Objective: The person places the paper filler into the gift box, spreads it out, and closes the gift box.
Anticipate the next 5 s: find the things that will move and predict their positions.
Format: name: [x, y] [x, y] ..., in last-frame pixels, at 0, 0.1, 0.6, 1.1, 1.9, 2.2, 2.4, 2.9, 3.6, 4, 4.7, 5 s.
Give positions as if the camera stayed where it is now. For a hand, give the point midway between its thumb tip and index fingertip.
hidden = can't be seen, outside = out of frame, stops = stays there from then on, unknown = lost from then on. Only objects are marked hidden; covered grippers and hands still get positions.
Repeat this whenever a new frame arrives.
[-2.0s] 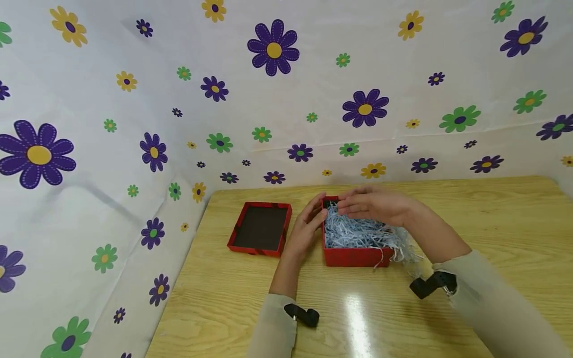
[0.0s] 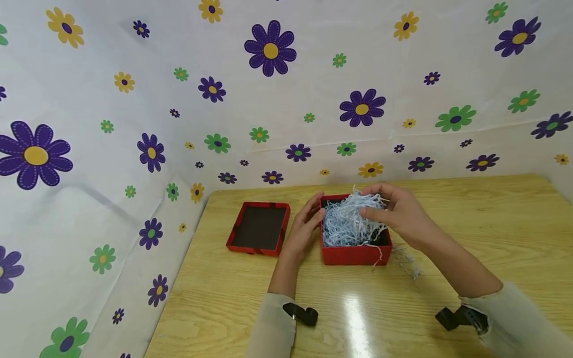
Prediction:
light blue shredded paper filler: [353, 221] [352, 221] [353, 224] [347, 229] [341, 226] [346, 227] [345, 226] [341, 225] [350, 228] stops
right hand: [359, 203] [357, 206] [372, 205] [358, 212] [335, 226] [350, 212] [353, 219] [337, 230] [347, 204] [348, 204] [339, 215] [348, 206]

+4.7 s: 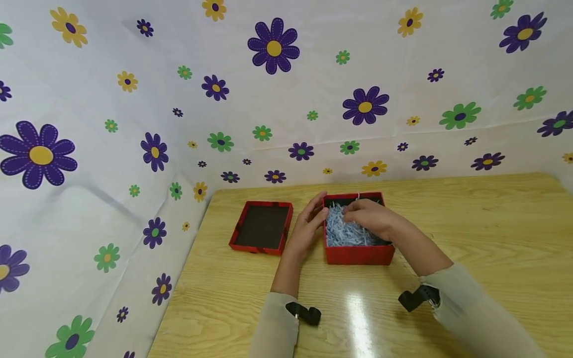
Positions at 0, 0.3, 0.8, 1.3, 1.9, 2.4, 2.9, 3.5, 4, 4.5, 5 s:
right hand: [342, 213] [351, 204] [352, 205] [349, 203] [339, 216] [344, 210] [402, 227] [403, 254] [405, 257] [409, 248] [395, 209]

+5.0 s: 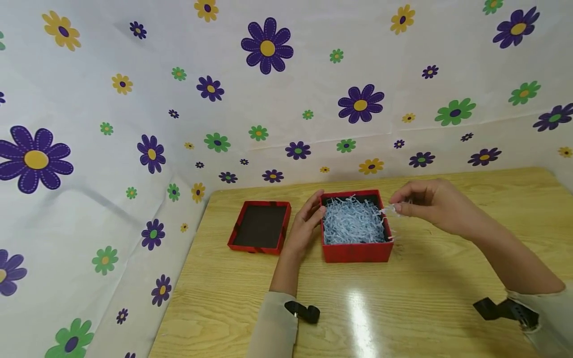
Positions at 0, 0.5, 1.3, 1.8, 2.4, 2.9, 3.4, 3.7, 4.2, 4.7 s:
right hand: [391, 207] [365, 201] [382, 214] [381, 210] [352, 192] [351, 195] [379, 216] [388, 231] [388, 230] [367, 211]

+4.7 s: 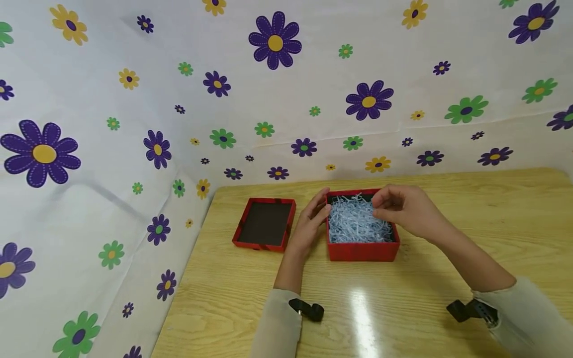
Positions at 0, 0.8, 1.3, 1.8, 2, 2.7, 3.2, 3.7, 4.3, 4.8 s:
red gift box base: [362, 230] [362, 230] [362, 230] [362, 230] [362, 231] [380, 227] [385, 228] [385, 236] stops
light blue shredded paper filler: [358, 221] [351, 224] [353, 225] [359, 221] [359, 221] [376, 220] [381, 219] stops
left hand: [329, 196] [329, 196] [330, 196] [328, 195] [328, 200] [342, 201] [345, 201] [324, 193] [231, 208] [228, 215]
right hand: [374, 209] [341, 217] [343, 211] [391, 195] [390, 204] [403, 209] [406, 209] [410, 195] [324, 209] [291, 228]

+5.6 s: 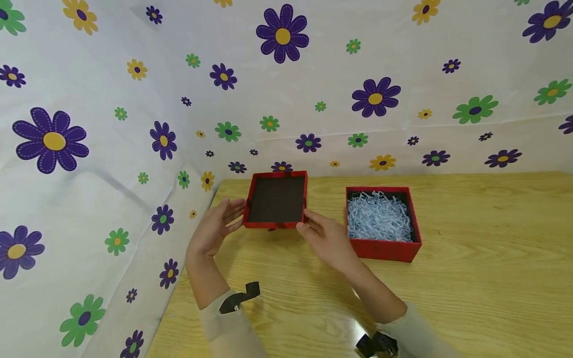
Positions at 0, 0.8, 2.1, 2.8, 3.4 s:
red gift box lid with ribbon bow: [277, 200] [353, 184] [388, 193] [382, 205] [384, 210]
left hand: [242, 198] [315, 189] [343, 183] [348, 196] [353, 201]
right hand: [303, 216] [387, 192] [425, 180] [405, 196] [405, 204]

